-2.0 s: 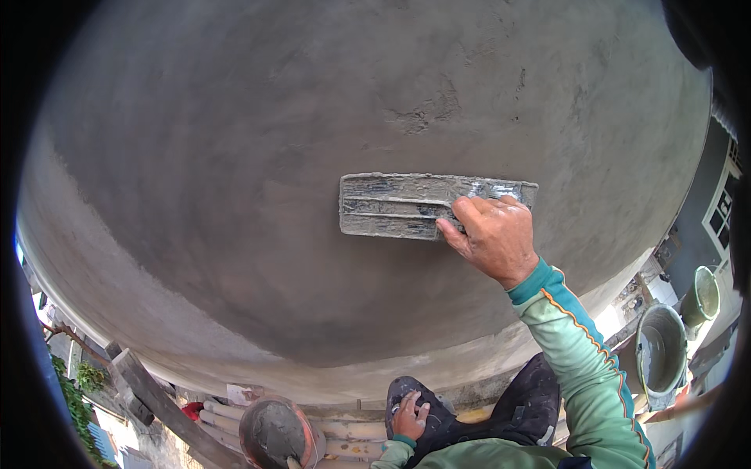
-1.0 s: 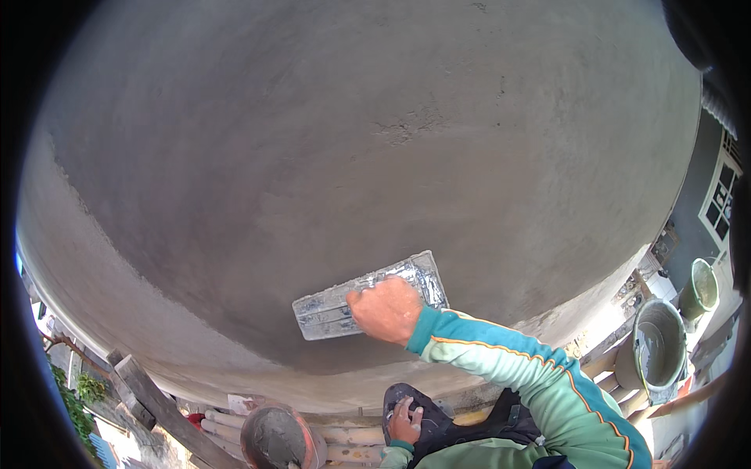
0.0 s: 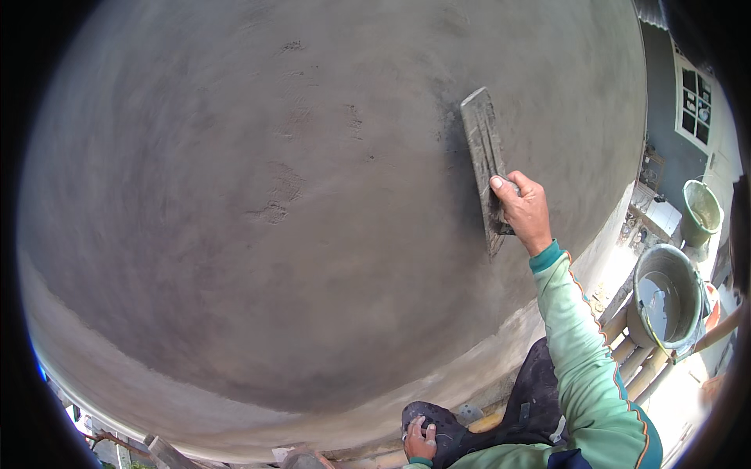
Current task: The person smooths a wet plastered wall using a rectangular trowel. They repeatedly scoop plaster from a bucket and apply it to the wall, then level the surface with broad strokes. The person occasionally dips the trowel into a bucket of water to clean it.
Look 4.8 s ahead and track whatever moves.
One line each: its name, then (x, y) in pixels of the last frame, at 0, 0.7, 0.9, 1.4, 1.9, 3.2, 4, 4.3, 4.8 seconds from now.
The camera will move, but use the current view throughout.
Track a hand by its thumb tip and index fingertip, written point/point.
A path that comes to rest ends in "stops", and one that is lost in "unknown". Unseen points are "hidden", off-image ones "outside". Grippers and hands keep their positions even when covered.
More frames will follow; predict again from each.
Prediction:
rectangular plastering trowel: (487, 171) (403, 307) (456, 199) (516, 194) (360, 289) (325, 298) (261, 339) (280, 317) (354, 391)
left hand: (431, 426)/(422, 419) (429, 429)/(420, 421) (432, 428)/(423, 421) (433, 426)/(424, 419) (437, 428)/(426, 421) (434, 423)/(423, 417) (428, 427)/(416, 421) (420, 450)/(406, 442) outside
right hand: (495, 180)/(500, 193) (405, 322)/(417, 308) (469, 207)/(498, 203) (523, 195)/(522, 215) (372, 303)/(396, 299) (347, 316)/(366, 308) (284, 349)/(292, 335) (297, 331)/(305, 321) (361, 396)/(374, 391)

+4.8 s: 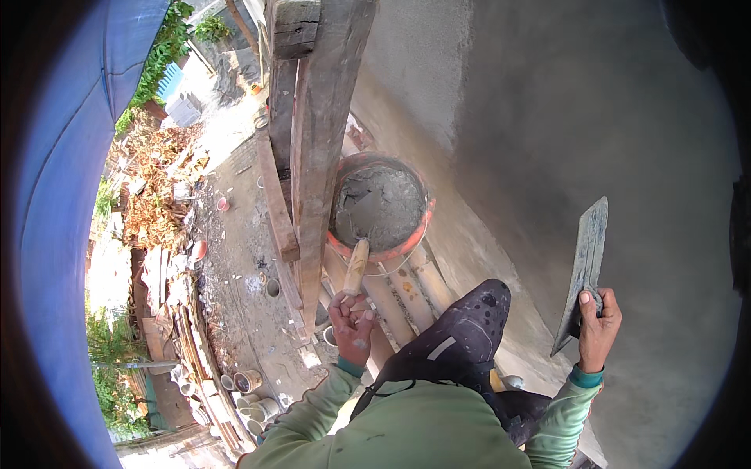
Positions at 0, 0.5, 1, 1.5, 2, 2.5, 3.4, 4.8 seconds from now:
rectangular plastering trowel: (583, 277) (564, 307) (563, 317) (550, 278) (413, 255) (557, 282) (701, 280) (696, 319)
small pointed trowel with wooden handle: (363, 244) (358, 240) (353, 226) (359, 232) (376, 258) (359, 242) hidden hidden
left hand: (368, 310)/(347, 294) (351, 269)/(342, 248) (351, 242)/(348, 229) (353, 265)/(354, 249) (374, 313)/(362, 287) (362, 285)/(354, 258) (478, 342)/(492, 320) (477, 338)/(486, 315)
right hand: (583, 291)/(586, 303) (568, 319)/(571, 329) (564, 328)/(565, 336) (553, 291)/(551, 287) (415, 263)/(394, 262) (558, 311)/(542, 297) (691, 311)/(689, 320) (695, 335)/(693, 349)

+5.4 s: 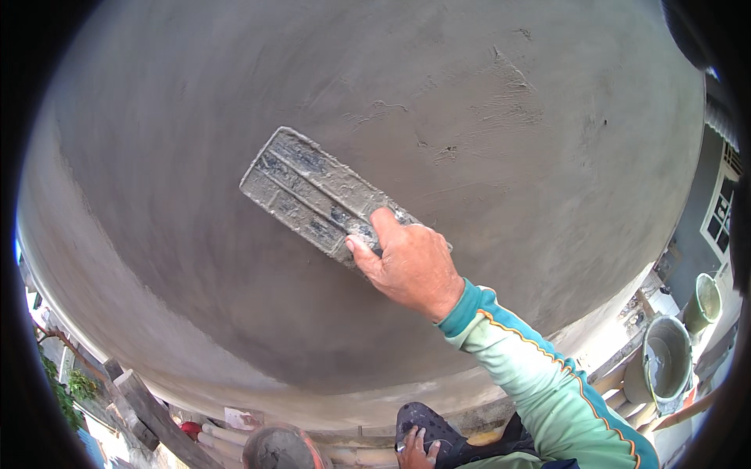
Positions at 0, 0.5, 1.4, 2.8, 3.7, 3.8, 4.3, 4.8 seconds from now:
rectangular plastering trowel: (338, 208) (544, 217) (423, 250) (393, 108) (448, 116) (397, 153) (379, 349) (518, 189)
right hand: (353, 244)/(382, 240) (543, 231)/(540, 238) (470, 262)/(483, 245) (401, 101)/(430, 116) (442, 134)/(461, 141) (401, 172)/(421, 174) (387, 354)/(394, 344) (535, 203)/(554, 200)

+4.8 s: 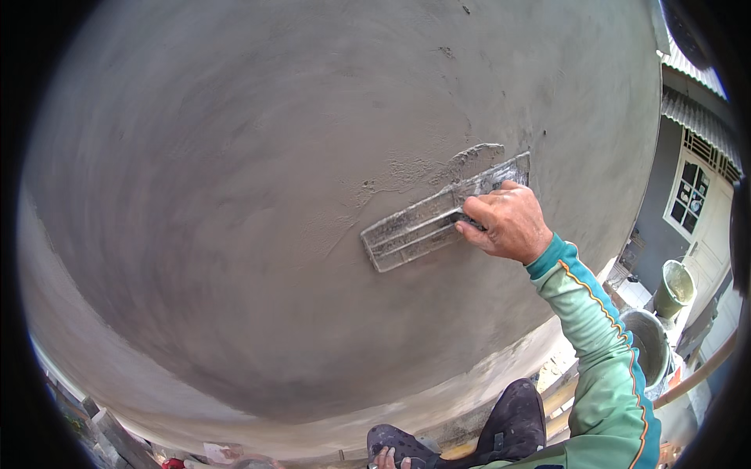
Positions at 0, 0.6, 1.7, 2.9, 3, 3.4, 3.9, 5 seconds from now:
rectangular plastering trowel: (446, 213) (536, 164) (422, 229) (353, 369) (359, 385) (454, 267) (350, 345) (321, 385)
right hand: (465, 225)/(484, 220) (541, 171)/(538, 158) (439, 253)/(438, 221) (358, 381)/(339, 362) (362, 390)/(344, 371) (455, 288)/(457, 261) (379, 357)/(373, 331) (341, 388)/(330, 370)

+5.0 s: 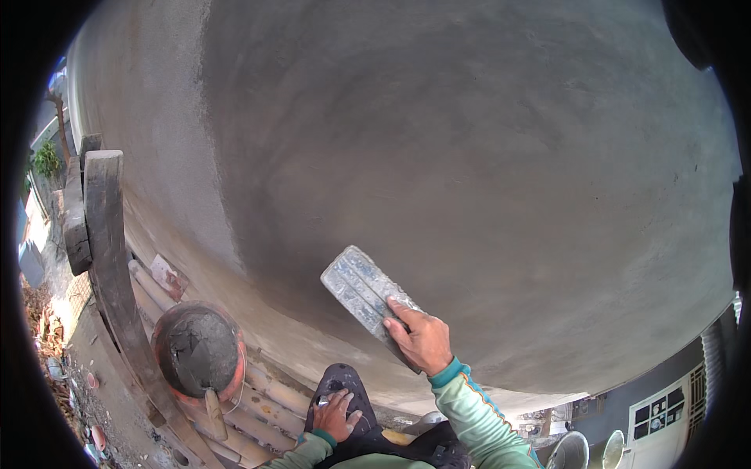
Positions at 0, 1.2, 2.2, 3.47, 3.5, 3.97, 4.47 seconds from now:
rectangular plastering trowel: (375, 305) (508, 324) (718, 224) (475, 359) (473, 360) (469, 370) (419, 354)
left hand: (360, 415)/(351, 396) (358, 412)/(350, 394) (352, 401)/(350, 387) (430, 423)/(437, 404) (430, 423)/(435, 405) (440, 410)/(443, 391) (407, 397)/(402, 376)
right hand: (393, 320)/(396, 297) (522, 339)/(510, 318) (728, 219)/(722, 213) (476, 379)/(482, 371) (474, 380)/(481, 373) (459, 386)/(466, 381) (573, 461)/(576, 459)

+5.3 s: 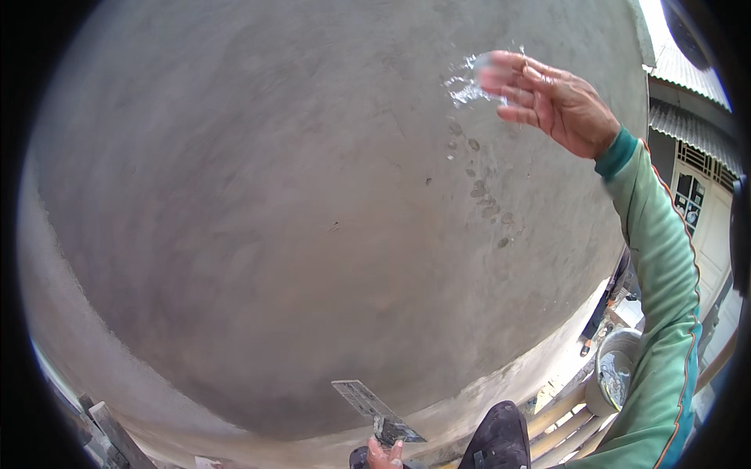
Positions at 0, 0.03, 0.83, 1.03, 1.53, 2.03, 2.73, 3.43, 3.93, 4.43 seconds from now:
rectangular plastering trowel: (378, 413) (382, 409) (356, 418) (347, 428) (377, 427) (344, 423) (377, 415) (452, 376) (480, 112) (260, 139)
left hand: (401, 447)/(374, 436) (403, 446)/(376, 434) (377, 442)/(352, 434) (373, 449)/(353, 441) (383, 438)/(369, 428) (369, 443)/(356, 435) (403, 440)/(384, 429) (440, 414)/(431, 402) (414, 454)/(403, 439) (397, 468)/(387, 457)
right hand: (532, 62)/(495, 58) (539, 51)/(504, 45) (616, 405)/(624, 404) (607, 398)/(615, 396) (614, 375)/(613, 362) (623, 386)/(624, 386) (490, 3)/(453, 4) (430, 419)/(440, 403) (498, 135)/(482, 140) (271, 130)/(284, 153)

